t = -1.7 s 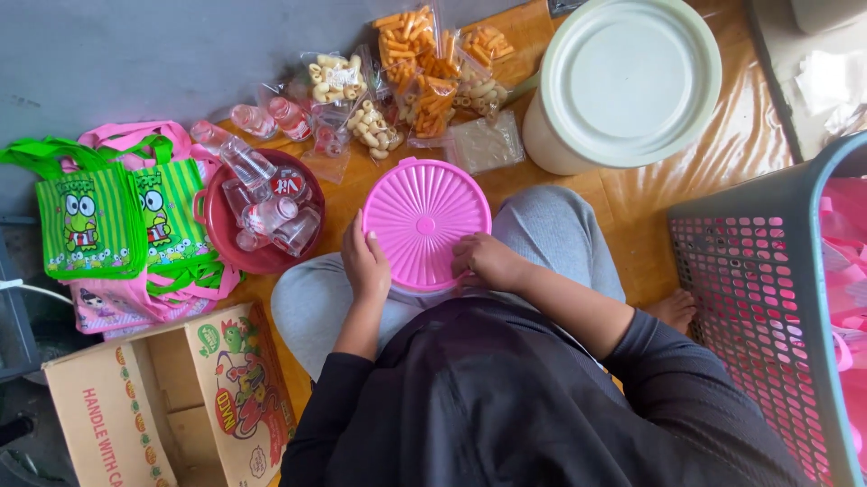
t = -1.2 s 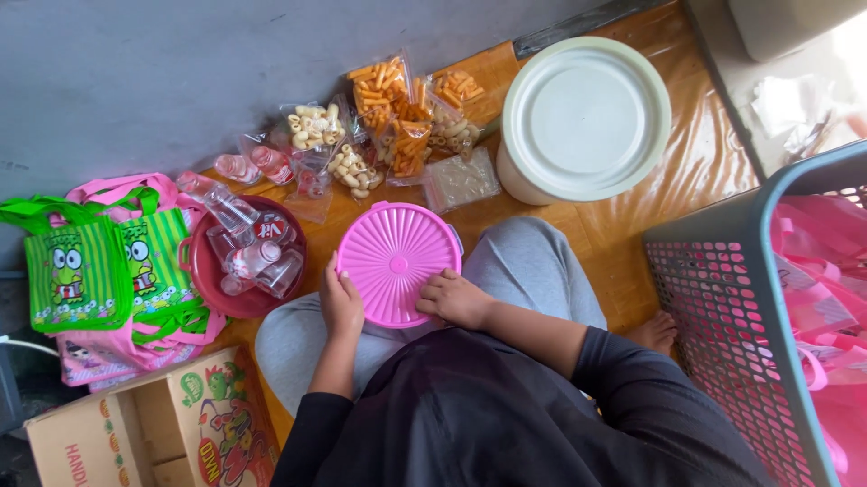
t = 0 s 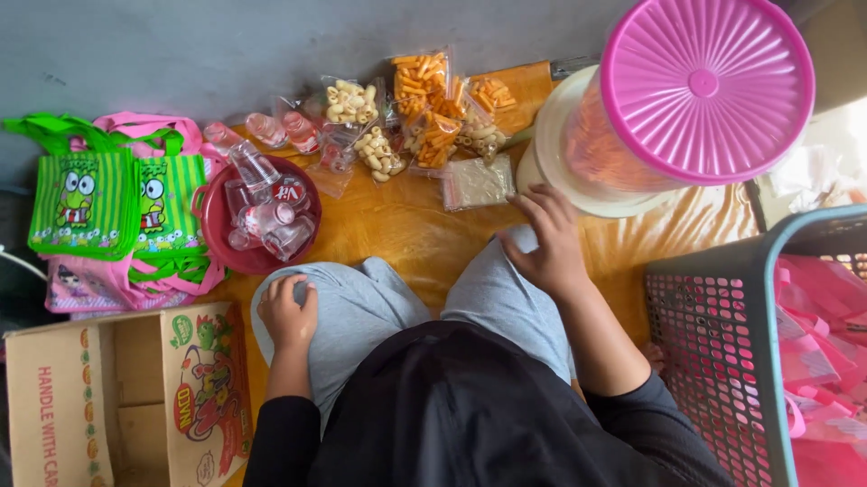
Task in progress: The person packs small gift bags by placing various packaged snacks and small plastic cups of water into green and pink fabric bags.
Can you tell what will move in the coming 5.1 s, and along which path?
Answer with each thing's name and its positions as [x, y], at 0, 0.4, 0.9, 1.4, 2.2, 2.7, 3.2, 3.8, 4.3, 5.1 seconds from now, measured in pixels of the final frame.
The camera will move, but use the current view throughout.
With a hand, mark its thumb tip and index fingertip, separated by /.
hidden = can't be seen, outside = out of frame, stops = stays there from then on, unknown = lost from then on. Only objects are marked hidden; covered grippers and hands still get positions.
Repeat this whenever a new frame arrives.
white lidded bucket: [576, 156] [579, 152] [625, 142] [630, 131] stops
pink LOL fabric bag: [95, 280] [95, 280] [95, 280] [95, 280] [93, 280] outside [323, 219] [397, 246] [402, 241] [402, 266]
left hand: [310, 287]/[305, 280] [312, 288]/[307, 282] [311, 285]/[307, 279] [293, 276]/[293, 272] [104, 275]/[104, 278] outside [312, 253]/[273, 219] [428, 302]/[428, 294] [418, 290]/[418, 279] [430, 318]/[427, 315]
right hand: [498, 229]/[509, 196] [532, 182]/[571, 139] [606, 194]/[656, 154] [496, 265]/[515, 242] [504, 256]/[520, 235] [503, 256]/[520, 238] [398, 287]/[400, 258] [440, 277]/[438, 265] [435, 262]/[438, 262] [406, 292]/[406, 264]

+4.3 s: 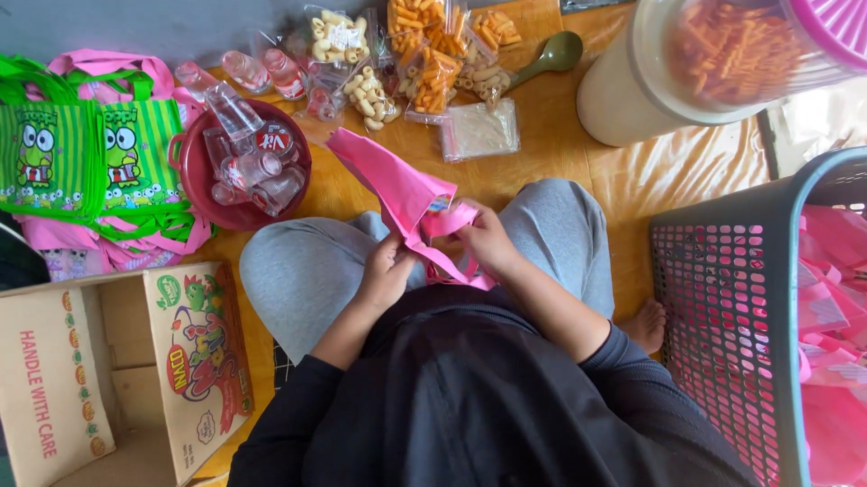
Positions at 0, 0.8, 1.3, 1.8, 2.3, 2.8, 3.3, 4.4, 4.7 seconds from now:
pink LOL fabric bag: [402, 196] [401, 224] [447, 215] [449, 212] [443, 205] [396, 219] [413, 212] [428, 208] [432, 216]
small plastic water cup: [284, 73] [284, 73] [284, 73] [284, 73] [284, 73] [279, 69] [323, 105] [436, 206] [425, 229]
left hand: [421, 247]/[421, 236] [432, 277]/[429, 274] [415, 295]/[424, 282] [387, 266]/[368, 250] [395, 237]/[382, 237] [388, 231]/[387, 205] [384, 224]/[380, 196] [368, 250]/[359, 226] [375, 254]/[378, 217]
right hand: [439, 217]/[442, 217] [409, 249]/[408, 220] [413, 227]/[437, 203] [435, 237]/[438, 233] [441, 260]/[449, 250] [278, 86]/[252, 41] [328, 113]/[324, 82] [430, 187]/[437, 192] [428, 228]/[422, 220]

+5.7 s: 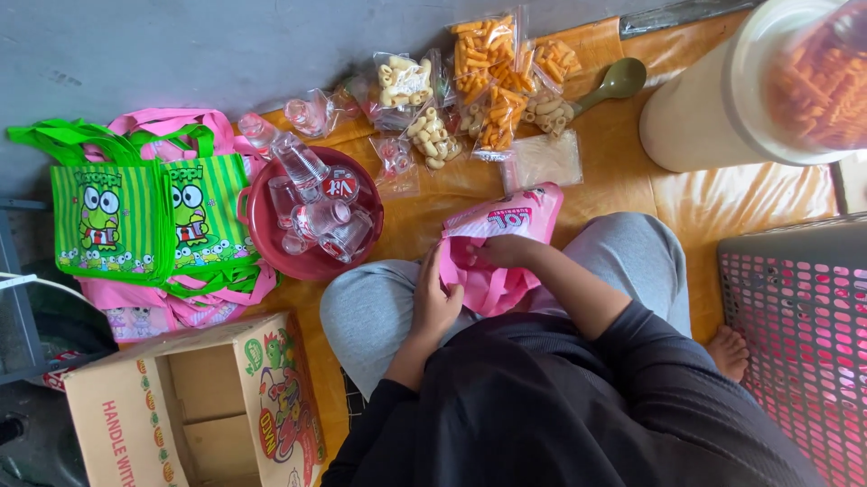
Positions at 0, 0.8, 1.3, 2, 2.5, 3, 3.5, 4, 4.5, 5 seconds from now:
small clear packet of jelly sweets: [393, 160] [393, 160] [393, 160] [430, 186] [473, 254] [480, 263] hidden hidden hidden hidden
packet of orange snack sticks: [499, 120] [499, 120] [499, 120] [499, 120] [499, 120] [503, 117] [505, 253] [500, 271] stops
packet of pale macaroni snacks: [549, 112] [549, 112] [549, 112] [549, 112] [549, 112] [549, 112] [549, 112] [535, 110] [551, 137] [490, 279]
right hand: [473, 251]/[486, 266] [556, 192]/[575, 130] [492, 165]/[480, 118] [439, 163]/[443, 173] [499, 244]/[487, 253] [501, 123]/[528, 85] [535, 267]/[489, 236] [532, 135]/[553, 92] [548, 162]/[570, 134] [503, 288]/[487, 238]

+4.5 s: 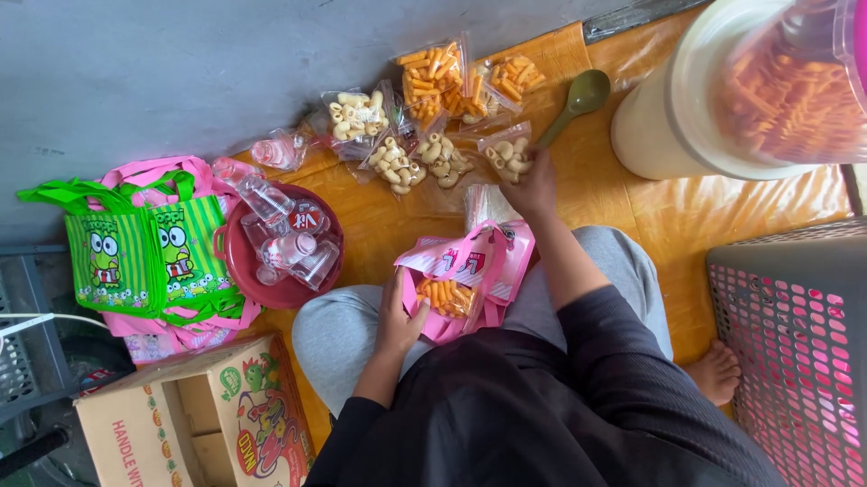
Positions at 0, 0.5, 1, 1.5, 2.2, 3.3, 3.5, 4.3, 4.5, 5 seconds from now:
pink LOL fabric bag: [465, 280] [468, 293] [472, 298] [490, 275] [503, 269] [487, 289] [447, 349] outside outside hidden
packet of pale macaroni snacks: [508, 157] [446, 306] [458, 284] [471, 281] hidden hidden hidden hidden hidden hidden
left hand: [424, 301]/[402, 266] [413, 309]/[410, 275] [409, 313]/[417, 286] [439, 306]/[447, 288] [482, 275]/[489, 269] [463, 292]/[482, 280] [388, 302]/[390, 312] outside outside [228, 196]/[227, 182]
right hand: [507, 182]/[528, 153] [458, 315]/[446, 264] [473, 256]/[506, 209] [505, 330]/[492, 302] [509, 286]/[507, 282] [569, 251]/[588, 233] [586, 240]/[601, 225] [537, 248]/[537, 238] [536, 251]/[534, 243] [570, 266]/[570, 262]

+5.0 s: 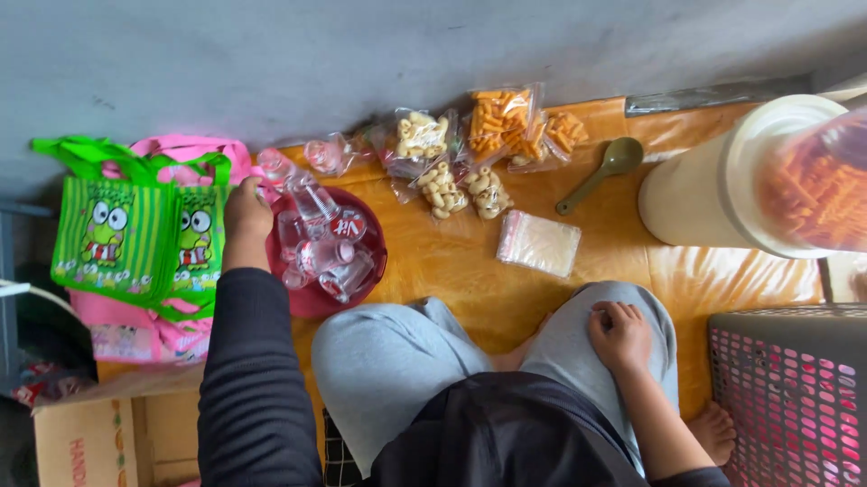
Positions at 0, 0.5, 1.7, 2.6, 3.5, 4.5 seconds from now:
green striped frog fabric bag: [111, 237] [111, 237] [442, 285] [537, 338] [524, 360] [510, 349]
left hand: [258, 192]/[259, 179] [285, 172]/[276, 168] [427, 348]/[431, 354] [507, 353]/[492, 347] [487, 333]/[461, 343] [447, 306]/[438, 321]
right hand: [595, 313]/[596, 309] [592, 301]/[594, 299] [573, 292]/[560, 276] [542, 303]/[534, 302] [524, 358]/[539, 366] [529, 349]/[539, 350]

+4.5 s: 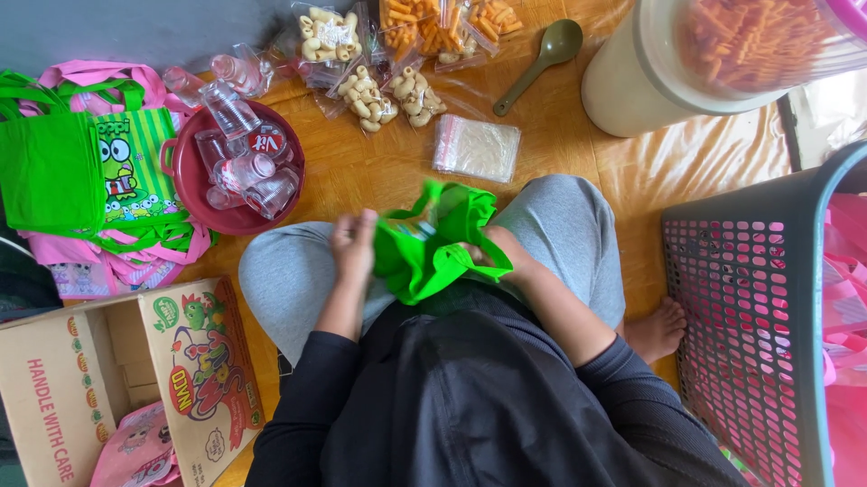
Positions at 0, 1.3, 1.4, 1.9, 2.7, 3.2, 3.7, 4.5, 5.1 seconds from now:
green striped frog fabric bag: [436, 248] [422, 197] [419, 191] [431, 190] [435, 165] [424, 196] [417, 193] [408, 200] [396, 197]
small plastic water cup: [237, 72] [237, 72] [237, 72] [237, 72] [251, 82] [392, 179] [407, 202] [398, 196] hidden
small clear packet of jelly sweets: hidden hidden hidden hidden hidden hidden hidden [305, 62] [354, 66]
left hand: [370, 210]/[365, 228] [338, 216]/[344, 196] [348, 219]/[351, 193] [355, 213]/[359, 185] [350, 199]/[353, 180] [355, 202]/[342, 168] [340, 214]/[340, 181] [343, 218]/[344, 185] [343, 203]/[342, 169]
right hand: [456, 245]/[473, 250] [467, 233]/[470, 197] [442, 220]/[429, 209] [281, 107]/[256, 87] [260, 102]/[240, 86] [373, 157]/[357, 150] [407, 216]/[412, 195] [332, 136]/[335, 127] [343, 83]/[346, 84]

